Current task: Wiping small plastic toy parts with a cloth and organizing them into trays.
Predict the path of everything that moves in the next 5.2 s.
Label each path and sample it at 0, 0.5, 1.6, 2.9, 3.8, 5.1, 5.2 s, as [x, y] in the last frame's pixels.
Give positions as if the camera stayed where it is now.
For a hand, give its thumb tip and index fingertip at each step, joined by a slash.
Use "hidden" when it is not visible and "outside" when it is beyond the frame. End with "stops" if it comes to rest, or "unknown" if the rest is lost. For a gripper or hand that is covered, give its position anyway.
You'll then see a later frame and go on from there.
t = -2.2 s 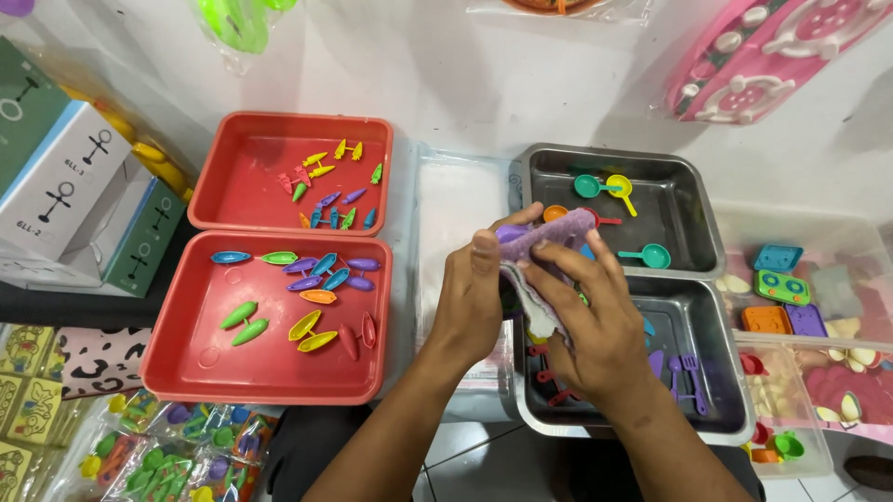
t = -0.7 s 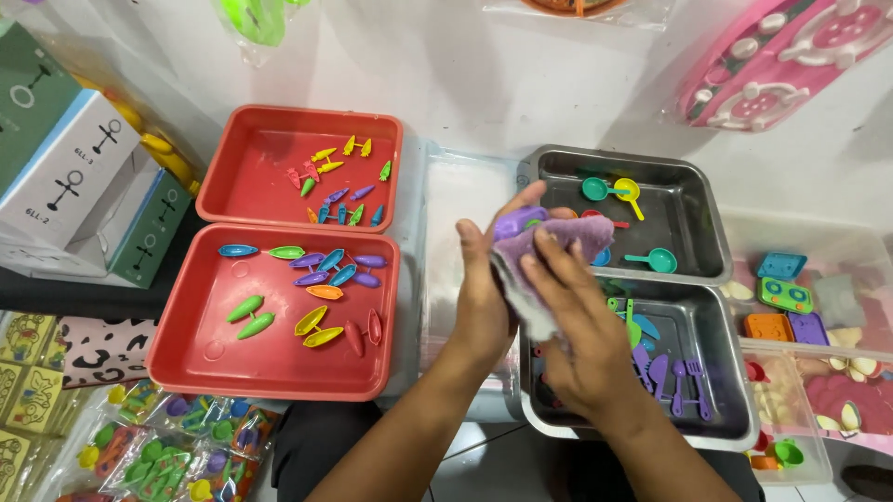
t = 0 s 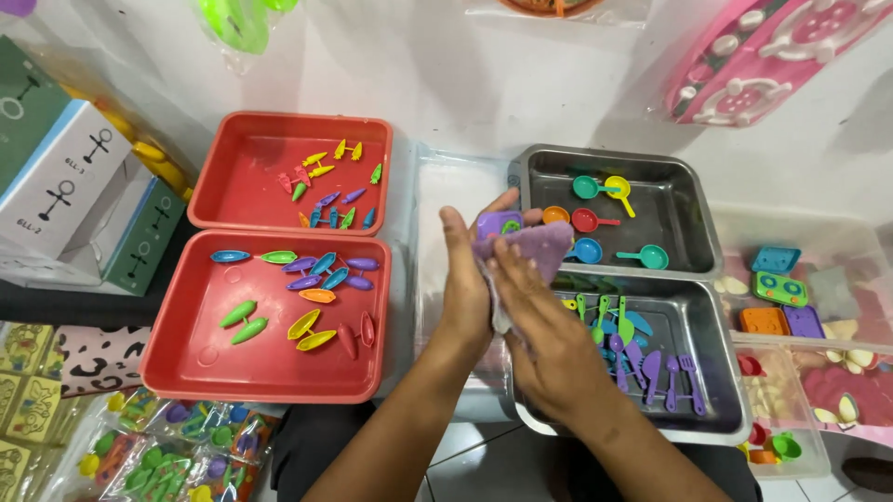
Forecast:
purple cleaning cloth: [527, 258] [522, 270] [592, 274] [503, 290] [566, 301] [498, 281] [507, 279]
purple toy stove with green burners: [498, 233] [479, 241] [512, 281] [457, 252] [502, 273] [471, 248] [486, 246]
left hand: [441, 218]/[514, 193] [402, 220]/[489, 190] [482, 217]/[540, 225] [401, 206]/[448, 187] [464, 219]/[521, 213] [409, 212]/[488, 193] [430, 220]/[509, 201]
right hand: [511, 331]/[490, 261] [501, 355]/[475, 287] [643, 264]/[624, 250] [510, 330]/[495, 273] [599, 288]/[583, 258] [490, 344]/[471, 290] [504, 332]/[487, 273]

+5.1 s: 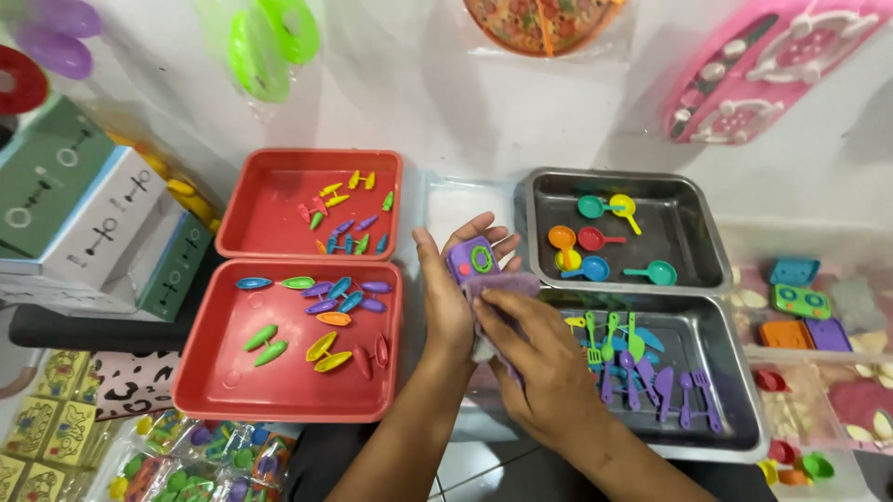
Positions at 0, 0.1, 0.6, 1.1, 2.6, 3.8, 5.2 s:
purple cleaning cloth: [500, 300] [508, 297] [545, 278] [543, 281] [643, 287] [609, 254] [491, 281]
purple toy stove with green burners: [474, 269] [488, 267] hidden hidden [474, 237] stops
left hand: [415, 236]/[489, 217] [435, 243]/[509, 224] [525, 249]/[553, 264] [463, 253]/[530, 238] [665, 297]/[637, 264] [599, 275]/[609, 251] [498, 269]/[492, 243]
right hand: [493, 360]/[474, 308] [506, 348]/[488, 292] [552, 302]/[535, 261] [519, 351]/[500, 281] [644, 279]/[637, 272] [595, 282]/[608, 264] [809, 463]/[791, 434]

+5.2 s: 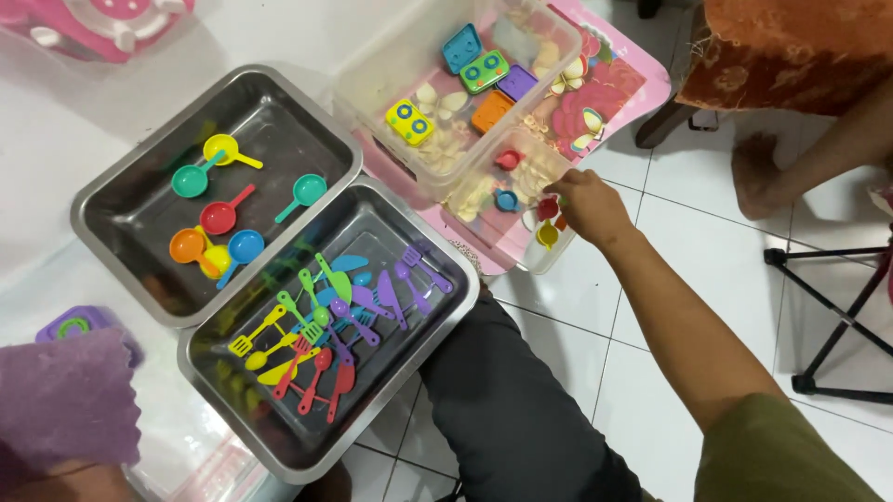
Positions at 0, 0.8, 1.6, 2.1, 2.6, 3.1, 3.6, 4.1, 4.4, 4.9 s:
purple cleaning cloth: [67, 402] outside [28, 373] [60, 342] [53, 369] [58, 360] [24, 345] [53, 328] [58, 333] [72, 313]
red two-handled toy pot: [548, 208] [432, 153] [69, 330] [62, 337] [6, 362] [30, 336] [16, 347] [12, 389] [10, 343] outside
left hand: [32, 401]/[34, 352] outside/[14, 357] [31, 405]/[117, 409] [33, 374]/[98, 316] [18, 386]/[73, 337] outside/[42, 349] outside/[75, 342] [42, 385]/[113, 338] [58, 383]/[145, 348] [50, 374]/[122, 333]
right hand: [571, 206]/[550, 193] [473, 136]/[425, 98] [119, 345]/[79, 291] [126, 351]/[64, 293] [90, 363]/[13, 316] [106, 342]/[75, 287] [106, 350]/[40, 294] [103, 397]/[49, 335] [103, 351]/[64, 286] [111, 371]/[28, 331]

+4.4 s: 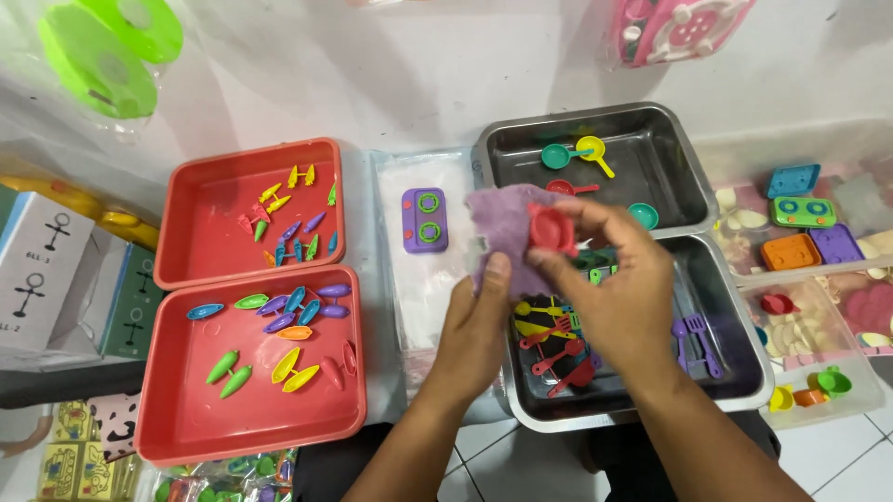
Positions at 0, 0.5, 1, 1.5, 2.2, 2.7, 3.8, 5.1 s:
purple cleaning cloth: [511, 234] [512, 226] [506, 241] [502, 273] [511, 264] [475, 271] [296, 241] [384, 225]
red two-handled toy pot: [551, 230] [542, 250] [543, 243] [542, 255] hidden hidden [424, 276] [424, 276]
teal toy frying pan: [642, 216] [642, 216] [642, 216] [642, 216] [642, 216] [642, 216] [642, 216] [618, 201]
left hand: [499, 265]/[536, 276] [479, 255]/[517, 256] [462, 255]/[514, 225] [514, 283]/[521, 264] [490, 273]/[498, 294] [443, 285]/[440, 273] [289, 238]/[294, 231] [376, 225]/[372, 210]
right hand: [534, 263]/[556, 211] [540, 280]/[542, 227] [537, 277]/[532, 225] [542, 283]/[537, 233] [538, 303]/[530, 282] [529, 290]/[513, 275] [610, 209]/[606, 193] [627, 212]/[625, 190]

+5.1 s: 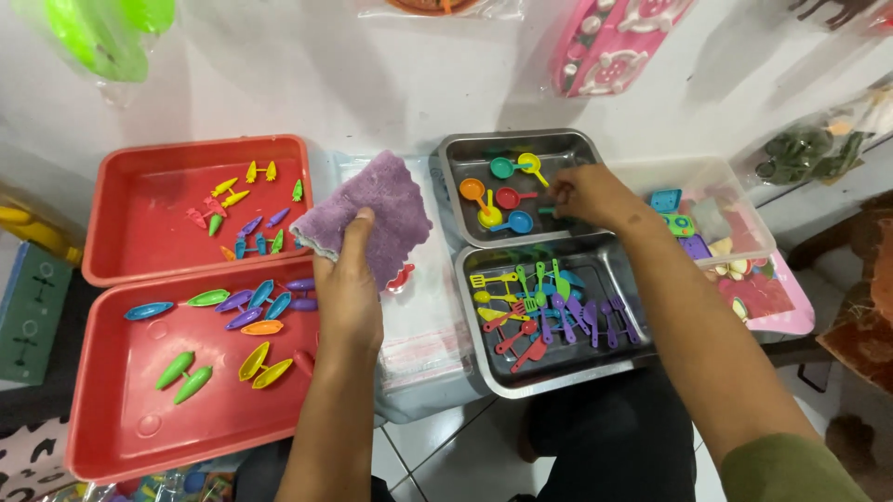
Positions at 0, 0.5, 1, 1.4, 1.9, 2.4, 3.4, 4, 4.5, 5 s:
purple cleaning cloth: [367, 216] [399, 206] [469, 242] [477, 258] [503, 265] [482, 245] [520, 263] [492, 244] [498, 240] [492, 277]
teal toy frying pan: [551, 211] [521, 199] [483, 234] [476, 249] [475, 246] [474, 244] hidden [483, 235] [500, 235] [476, 254]
left hand: [365, 212]/[350, 204] [410, 211]/[421, 222] [420, 254]/[454, 208] [460, 260]/[460, 268] [484, 276]/[496, 245] [469, 256]/[470, 275] [498, 263]/[518, 254] [487, 250]/[497, 252] [487, 252]/[496, 249] [491, 286]/[487, 291]
right hand: [559, 220]/[556, 202] [552, 211]/[555, 199] [495, 260]/[482, 252] [516, 265]/[496, 266] [530, 283]/[518, 268] [513, 267]/[508, 276] [526, 274]/[533, 277] [511, 287]/[516, 279] [504, 267]/[499, 276] [521, 263]/[504, 241]

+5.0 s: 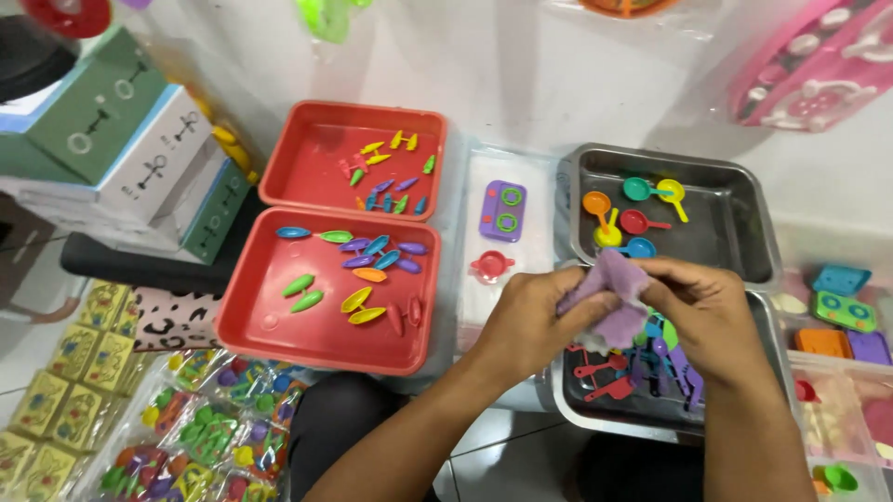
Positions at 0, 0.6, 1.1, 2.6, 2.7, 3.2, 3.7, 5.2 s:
purple cleaning cloth: [608, 297] [450, 193] [456, 192] [592, 281] [603, 297] [596, 278] [630, 329] [627, 323]
teal toy frying pan: [592, 269] [560, 282] [541, 223] stops
green toy utensil set: [656, 332] [656, 332] [656, 332] [665, 303] [648, 299] [651, 287] [668, 340] [665, 346]
left hand: [605, 306]/[598, 309] [435, 202]/[448, 185] [433, 204]/[447, 192] [561, 262]/[582, 286] [580, 272]/[599, 291] [567, 278]/[583, 286] [633, 325]/[625, 327] [634, 328]/[634, 315]
right hand: [640, 293]/[628, 265] [563, 272]/[562, 262] [626, 208]/[592, 206] [697, 305]/[693, 277] [672, 295]/[674, 272] [678, 294]/[679, 276] [657, 303]/[651, 293] [647, 319]/[643, 314]

